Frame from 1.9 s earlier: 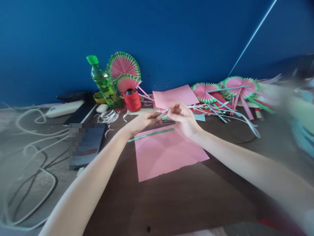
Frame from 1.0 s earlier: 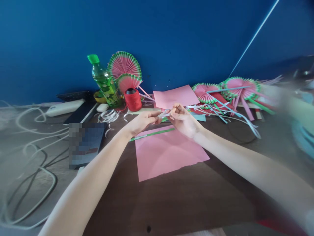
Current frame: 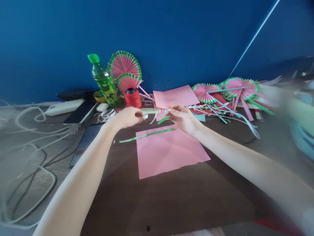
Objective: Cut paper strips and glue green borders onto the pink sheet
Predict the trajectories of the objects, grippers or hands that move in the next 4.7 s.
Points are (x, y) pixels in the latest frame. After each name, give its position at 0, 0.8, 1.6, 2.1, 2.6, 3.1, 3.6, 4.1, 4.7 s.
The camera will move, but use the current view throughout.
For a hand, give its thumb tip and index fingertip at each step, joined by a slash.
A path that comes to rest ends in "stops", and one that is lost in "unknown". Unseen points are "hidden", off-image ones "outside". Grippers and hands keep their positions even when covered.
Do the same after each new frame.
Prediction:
white double-sided tape roll: (141, 117) (133, 117) (136, 120) stops
left hand: (145, 120)/(144, 121) (155, 127)/(155, 130) (156, 131)/(155, 134) (156, 131)/(155, 134) (157, 132)/(156, 135) (158, 131)/(153, 135) (159, 130)/(152, 134) (151, 134)/(149, 132) (140, 126)/(138, 127)
right hand: (169, 110)/(171, 109) (164, 116)/(164, 120) (164, 122)/(168, 126) (163, 124)/(167, 127) (163, 127)/(166, 128) (161, 130)/(166, 129) (162, 129)/(166, 129) (163, 130)/(166, 129) (167, 120)/(165, 123)

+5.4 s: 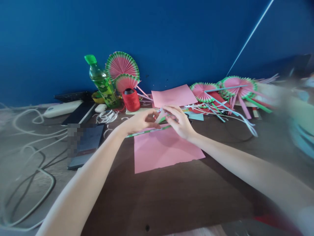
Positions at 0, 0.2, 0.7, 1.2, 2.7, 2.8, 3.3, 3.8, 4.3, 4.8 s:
white double-sided tape roll: (157, 117) (157, 117) (161, 112) (158, 112) (157, 116) (156, 116) (147, 115) (142, 117) stops
long green paper strip: (147, 132) (147, 132) (147, 132) (147, 132) (147, 132) (147, 132) (147, 132) (127, 135) (162, 121) (162, 122)
left hand: (160, 126)/(160, 120) (160, 127)/(162, 120) (163, 122)/(166, 123) (162, 120)/(163, 122) (158, 118)/(160, 124) (157, 118)/(158, 124) (147, 114)/(151, 117) (158, 123)/(161, 123) (159, 122)/(161, 126) (160, 123)/(162, 129)
right hand: (167, 117)/(160, 108) (167, 117)/(160, 110) (168, 115)/(164, 107) (166, 118)/(164, 116) (167, 118)/(166, 120) (167, 118)/(167, 120) (165, 119)/(165, 115) (166, 122)/(169, 117) (170, 115)/(172, 117) (166, 120)/(168, 121)

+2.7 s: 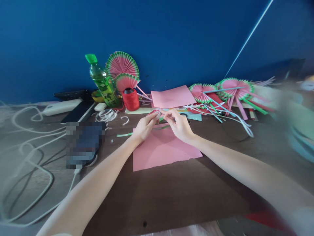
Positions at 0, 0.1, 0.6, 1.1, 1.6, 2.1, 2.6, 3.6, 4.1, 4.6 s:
white double-sided tape roll: (156, 115) (155, 115) (146, 114) (141, 116) stops
long green paper strip: (129, 134) (129, 134) (129, 134) (127, 134) (161, 121) stops
left hand: (157, 118)/(159, 124) (156, 117)/(157, 124) (146, 113)/(150, 116) (157, 122)/(160, 122) (158, 121)/(160, 125) (159, 122)/(161, 128) (160, 123)/(161, 129) (159, 125)/(162, 130) (159, 126)/(162, 130) (162, 124)/(163, 129)
right hand: (165, 118)/(165, 119) (165, 118)/(166, 119) (164, 119)/(164, 115) (165, 121)/(168, 116) (168, 115)/(171, 116) (165, 120)/(167, 121) stops

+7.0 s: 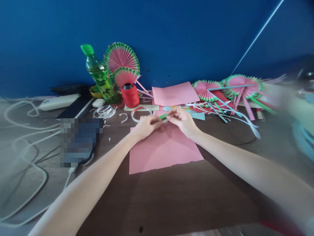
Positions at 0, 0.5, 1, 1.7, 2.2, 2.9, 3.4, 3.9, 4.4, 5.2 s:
left hand: (163, 123)/(163, 128) (162, 121)/(164, 125) (161, 122)/(165, 126) (163, 123)/(166, 125) (162, 123)/(167, 124) (163, 121)/(168, 123) (162, 123)/(167, 124) (162, 122)/(168, 123) (162, 123)/(168, 124) (164, 122)/(170, 122)
right hand: (167, 118)/(169, 116) (168, 119)/(166, 122) (167, 120)/(164, 122) (168, 121)/(167, 125) (168, 120)/(167, 124) stops

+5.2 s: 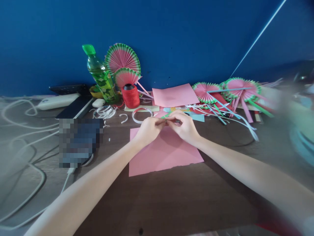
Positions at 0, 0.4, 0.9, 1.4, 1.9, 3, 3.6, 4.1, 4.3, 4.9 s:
long green paper strip: (165, 121) (166, 121) (145, 148) (146, 150) (145, 143) (153, 151) (157, 149) (152, 146) (149, 145) (149, 143)
white tape backing piece: hidden hidden hidden hidden hidden hidden hidden (173, 112) (176, 105) (192, 107)
right hand: (168, 121)/(167, 123) (169, 121)/(168, 123) (169, 121)/(167, 122) (170, 121)/(168, 123) (172, 116)/(169, 110) (170, 120)/(170, 124) (170, 120)/(170, 123) (176, 113)/(175, 114) (181, 106)/(182, 107) (195, 98)/(194, 101)

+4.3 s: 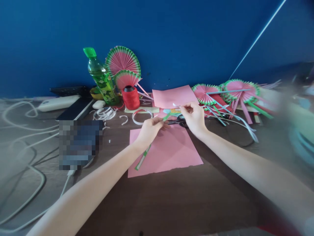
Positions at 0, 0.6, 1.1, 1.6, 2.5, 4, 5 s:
long green paper strip: (149, 146) (150, 145) (143, 146) (162, 121) (163, 119) (157, 121) (155, 119)
white tape backing piece: (176, 106) (192, 108) hidden hidden hidden hidden hidden
left hand: (164, 123)/(169, 124) (163, 121)/(167, 124) (168, 123)/(167, 130) (164, 124)/(163, 128) (159, 121)/(160, 121) (161, 124)/(162, 126) (136, 110)/(140, 108)
right hand: (181, 108)/(182, 108) (195, 100)/(193, 103) (167, 119)/(167, 122) (168, 120)/(169, 123) (168, 122)/(167, 124) (166, 123)/(166, 125) (173, 119)/(168, 119)

